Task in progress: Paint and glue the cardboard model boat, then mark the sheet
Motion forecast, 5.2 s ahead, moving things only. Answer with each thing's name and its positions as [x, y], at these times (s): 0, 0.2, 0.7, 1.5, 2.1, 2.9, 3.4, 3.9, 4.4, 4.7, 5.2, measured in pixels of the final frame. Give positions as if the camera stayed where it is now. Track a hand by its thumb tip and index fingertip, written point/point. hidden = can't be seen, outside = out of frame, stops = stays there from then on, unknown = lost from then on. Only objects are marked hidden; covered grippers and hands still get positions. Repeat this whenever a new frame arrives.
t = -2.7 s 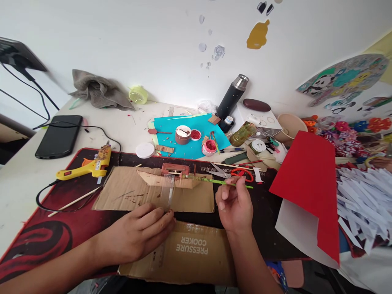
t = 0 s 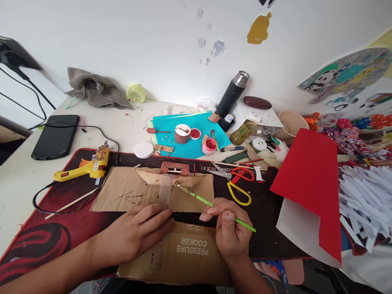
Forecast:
green paintbrush: [212, 203] [214, 206] [214, 205] [212, 204] [213, 203] [221, 200] [222, 200] [226, 200] [230, 189] stops
clear plastic ruler: [162, 220] [161, 220] [161, 221] [161, 221] [162, 220] [161, 220] [161, 221] [161, 221] [158, 223] [156, 226] [153, 225]
left hand: [158, 229]/[172, 221] [157, 230]/[172, 221] [156, 227]/[172, 221] [155, 228]/[172, 221] [154, 225]/[172, 221] [156, 226]/[172, 220] [155, 226]/[172, 221] [154, 225]/[172, 221] [154, 235]/[171, 228] [153, 238]/[171, 231] [157, 239]/[169, 235]

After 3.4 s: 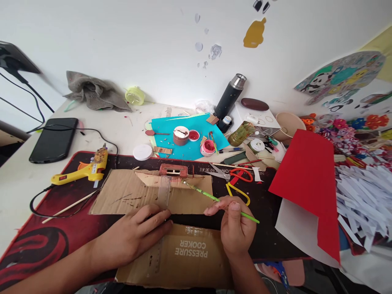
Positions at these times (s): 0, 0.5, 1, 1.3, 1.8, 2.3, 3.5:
green paintbrush: [220, 202] [225, 202] [228, 190] [227, 189] [228, 188] [228, 187] [224, 170]
clear plastic ruler: [160, 223] [160, 223] [157, 225] [155, 228] [152, 228] [113, 184] [125, 122]
left hand: [154, 228]/[171, 223] [153, 228]/[171, 223] [153, 238]/[170, 230] [152, 241]/[170, 234] [156, 242]/[168, 238] [115, 183]/[136, 179] [152, 280]/[185, 241]
right hand: [235, 201]/[217, 208] [240, 200]/[222, 207] [250, 188]/[230, 197] [251, 188]/[230, 196] [251, 186]/[231, 195] [252, 187]/[231, 195] [250, 166]/[229, 176]

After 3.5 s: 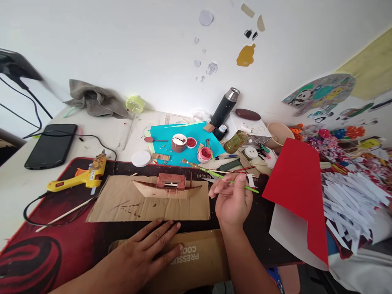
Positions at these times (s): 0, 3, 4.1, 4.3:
green paintbrush: [220, 176] [232, 163] [228, 175] [226, 179]
cardboard sheet printed PRESSURE COOKER: [173, 260] [173, 260] [174, 250] [168, 228]
left hand: [147, 292]/[182, 249] [161, 278]/[178, 251] [163, 274]/[184, 244] [157, 250]/[178, 225]
right hand: [244, 173]/[224, 182] [257, 149]/[245, 163] [250, 169]/[241, 181] [249, 171]/[240, 182]

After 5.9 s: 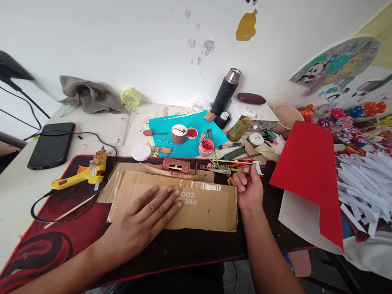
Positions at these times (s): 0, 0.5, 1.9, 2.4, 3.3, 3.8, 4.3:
green paintbrush: [228, 170] [228, 169] [230, 167] [238, 175] [201, 158] stops
right hand: [255, 159]/[246, 172] [256, 159]/[246, 173] [259, 161]/[248, 173] [251, 176]/[235, 175] [197, 159]/[188, 160] stops

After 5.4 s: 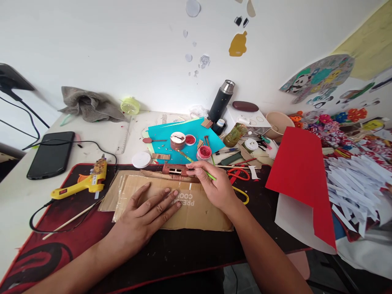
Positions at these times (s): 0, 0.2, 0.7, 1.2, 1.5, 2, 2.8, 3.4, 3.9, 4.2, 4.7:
green paintbrush: [199, 167] [200, 167] [199, 166] [201, 166] [209, 165] [215, 165] [200, 162] stops
right hand: [195, 167]/[187, 170] [194, 168]/[187, 170] [195, 167]/[187, 170] [198, 166]/[188, 169] [211, 167]/[199, 170] [220, 165]/[208, 170] [197, 161]/[188, 163] stops

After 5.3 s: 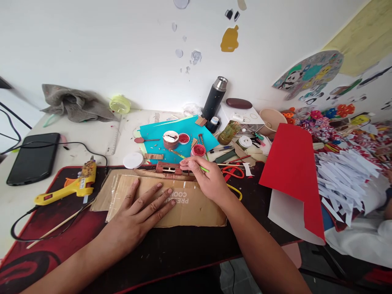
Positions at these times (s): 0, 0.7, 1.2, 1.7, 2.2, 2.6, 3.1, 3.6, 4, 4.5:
green paintbrush: [192, 163] [194, 163] [194, 162] [215, 166] [206, 186] [196, 185] [193, 184] [166, 179] [198, 183] [166, 181]
right hand: [189, 160]/[178, 163] [190, 160]/[181, 163] [192, 160]/[183, 165] [229, 163]/[213, 170] [212, 178]/[197, 189] [197, 179]/[186, 190] [196, 178]/[185, 190] [168, 174]/[163, 187] [200, 174]/[191, 188] [165, 175]/[159, 188]

